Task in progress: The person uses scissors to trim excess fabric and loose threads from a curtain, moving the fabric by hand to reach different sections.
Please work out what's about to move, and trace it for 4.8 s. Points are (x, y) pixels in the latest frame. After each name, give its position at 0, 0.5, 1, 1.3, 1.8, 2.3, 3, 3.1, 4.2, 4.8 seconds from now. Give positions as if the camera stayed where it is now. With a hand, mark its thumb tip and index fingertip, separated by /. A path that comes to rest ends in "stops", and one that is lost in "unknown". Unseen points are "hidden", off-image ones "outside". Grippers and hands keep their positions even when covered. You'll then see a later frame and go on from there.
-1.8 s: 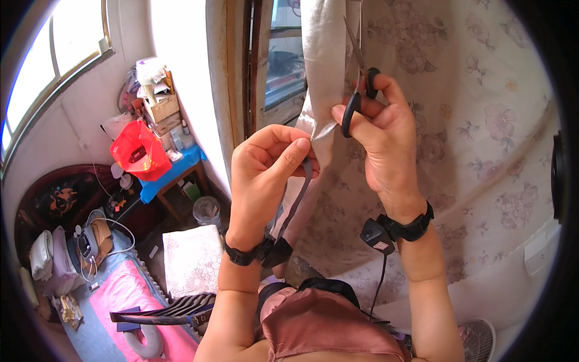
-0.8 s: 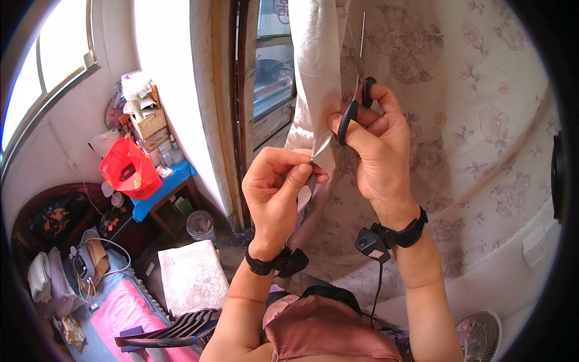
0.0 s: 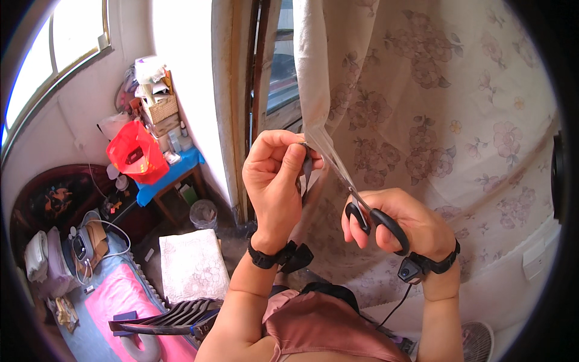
black-handled scissors: (353, 191) (343, 196) (337, 193) (335, 191) (329, 190) (326, 187) (322, 176) (323, 176) (361, 99) (374, 89)
gray fabric strip: (307, 176) (302, 181) (294, 178) (291, 176) (287, 176) (285, 172) (281, 172) (281, 172) (314, 175) (320, 150)
left hand: (298, 145)/(299, 143) (293, 150)/(293, 146) (285, 149)/(286, 146) (282, 147)/(283, 144) (278, 147)/(279, 143) (276, 147)/(275, 143) (274, 146)/(271, 143) (273, 143)/(269, 141) (309, 158)/(312, 152) (308, 154)/(298, 152)
right hand: (365, 242)/(367, 239) (373, 235)/(364, 250) (371, 233)/(361, 248) (370, 231)/(359, 247) (363, 228)/(355, 247) (356, 225)/(351, 242) (344, 213)/(348, 221) (344, 212)/(344, 218) (346, 148)/(362, 105) (347, 141)/(365, 102)

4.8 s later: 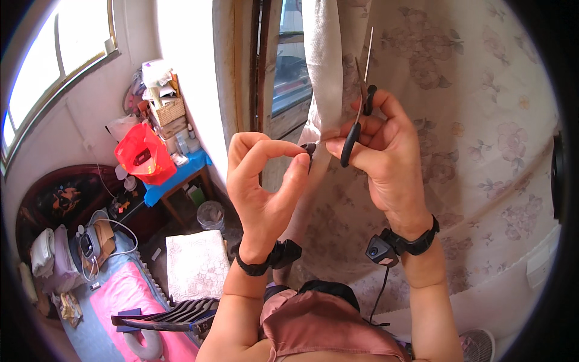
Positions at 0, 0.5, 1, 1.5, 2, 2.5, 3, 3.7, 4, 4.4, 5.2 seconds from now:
black-handled scissors: (365, 92) (352, 97) (342, 92) (349, 84) (336, 104) (328, 110) (329, 111) (314, 129) (322, 118) (320, 103) (357, 116)
cream floral curtain: (422, 150) (416, 152) (409, 149) (406, 147) (403, 146) (403, 146) (402, 145) (395, 145) (399, 143) (402, 142) (404, 146)
gray fabric strip: (309, 156) (295, 159) (282, 173) (292, 172) (292, 178) (302, 172) (300, 164) (293, 174) (301, 165) (300, 166) (293, 178)
left hand: (297, 159)/(288, 157) (299, 159)/(292, 153) (285, 150)/(284, 149) (292, 150)/(293, 149) (291, 153)/(292, 143) (291, 157)/(304, 143) (286, 154)/(280, 145) (283, 160)/(284, 158) (284, 156)/(282, 156) (288, 163)/(286, 162) (292, 164)/(289, 149)
right hand: (336, 146)/(356, 106) (324, 151)/(346, 109) (316, 144)/(338, 110) (319, 136)/(340, 105) (318, 141)/(344, 114) (313, 154)/(332, 122) (314, 155)/(331, 119) (319, 161)/(326, 119) (313, 159)/(331, 118) (307, 156)/(328, 119) (312, 162)/(331, 125)

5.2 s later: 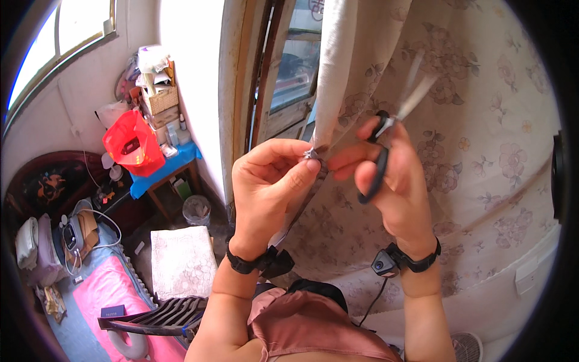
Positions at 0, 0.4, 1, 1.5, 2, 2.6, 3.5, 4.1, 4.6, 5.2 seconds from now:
black-handled scissors: (391, 125) (347, 202) (341, 203) (345, 201) (346, 197) (345, 199) (349, 201) (344, 204) (343, 205) (349, 193)
cream floral curtain: (430, 158) (420, 169) (420, 172) (423, 167) (424, 165) (424, 166) stops
gray fabric strip: (318, 181) (304, 193) (299, 204) (304, 201) stops
left hand: (318, 167)/(314, 150) (308, 151)/(304, 140) (310, 156)/(306, 144) (311, 153)/(311, 142) (314, 154)/(312, 145) (316, 149)/(311, 144) (317, 152)/(313, 145) (311, 154)/(307, 147) (311, 155)/(306, 149) (312, 158)/(309, 152)
right hand: (345, 166)/(360, 130) (345, 269)/(350, 246) (358, 258)/(347, 252) (364, 250)/(351, 247) (363, 247)/(347, 244) (363, 245)/(349, 245) (366, 246)/(352, 246) (363, 252)/(349, 252) (361, 251)/(347, 252) (368, 246)/(348, 242)

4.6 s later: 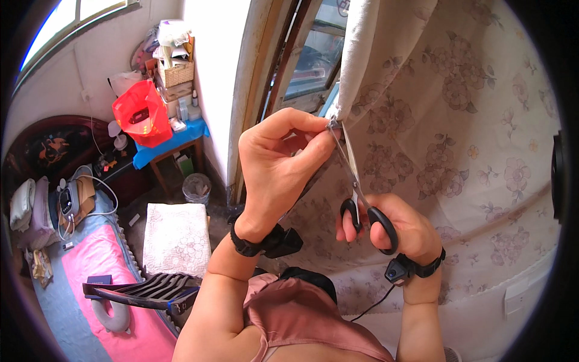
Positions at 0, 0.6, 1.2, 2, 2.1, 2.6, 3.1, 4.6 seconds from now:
black-handled scissors: (356, 186) (365, 173) (359, 186) (360, 184) (360, 183) (358, 178) (359, 173) (372, 85)
gray fabric strip: (317, 176) (320, 176) (320, 168) (337, 133) (337, 132) (320, 171) (321, 171) (331, 173)
right hand: (371, 232)/(353, 236) (381, 225)/(356, 225) (376, 232)/(356, 236) (378, 229)/(359, 236) (377, 228)/(359, 236) (384, 221)/(357, 228) (379, 217)/(354, 218) (344, 133)/(374, 97)

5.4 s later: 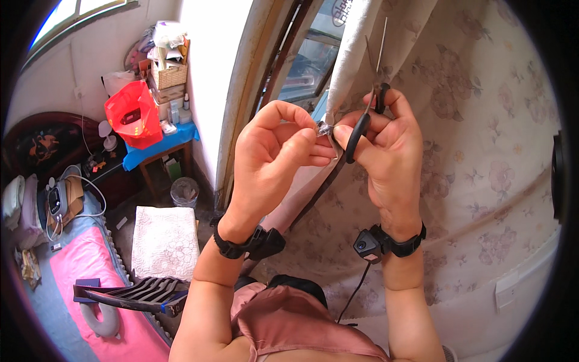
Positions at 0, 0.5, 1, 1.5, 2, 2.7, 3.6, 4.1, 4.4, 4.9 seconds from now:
gray fabric strip: (334, 172) (334, 171) (331, 167) (341, 169) (340, 169) (348, 170) (349, 166) (346, 163) (333, 165) (329, 165)
left hand: (308, 129)/(309, 126) (313, 134)/(307, 132) (323, 141)/(319, 132) (322, 139)/(321, 136) (328, 141)/(325, 137) (323, 123)/(323, 125) (333, 136)/(330, 121) (327, 142)/(327, 138) (327, 142)/(310, 129) (323, 143)/(305, 127)

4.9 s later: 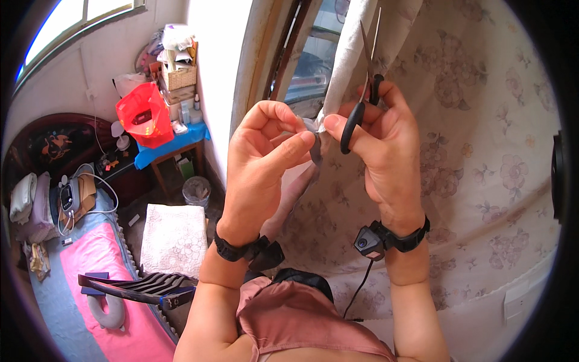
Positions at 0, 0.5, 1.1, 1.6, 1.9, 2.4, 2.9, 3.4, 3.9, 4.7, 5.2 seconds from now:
black-handled scissors: (370, 69) (374, 64) (362, 64) (347, 127) (303, 166) (300, 167) (304, 164) (306, 162) (307, 148) (370, 71) (385, 67)
cream floral curtain: (433, 162) (433, 162) (431, 158) (422, 155) (422, 160) (420, 164) (421, 160) (423, 162) (424, 163) (437, 167) (439, 164)
gray fabric strip: (316, 157) (314, 137) (281, 163) (266, 170) (265, 180) (266, 186) (273, 184) (274, 185) (278, 171) (310, 133) (291, 111)
left hand: (309, 134)/(290, 118) (317, 140)/(316, 119) (285, 119)/(287, 119) (260, 106)/(262, 103) (251, 100)/(259, 101) (252, 102)/(260, 104) (257, 103)/(266, 103) (266, 111)/(266, 105) (266, 115)/(267, 112) (298, 126)/(300, 121) (284, 112)/(286, 103)
right hand: (333, 119)/(358, 92) (330, 119)/(358, 88) (321, 116)/(350, 88) (317, 175)/(327, 148) (295, 238)/(305, 216) (298, 228)/(302, 219) (303, 220)/(305, 214) (307, 214)/(309, 215) (322, 205)/(323, 207) (326, 114)/(365, 76) (338, 114)/(372, 83)

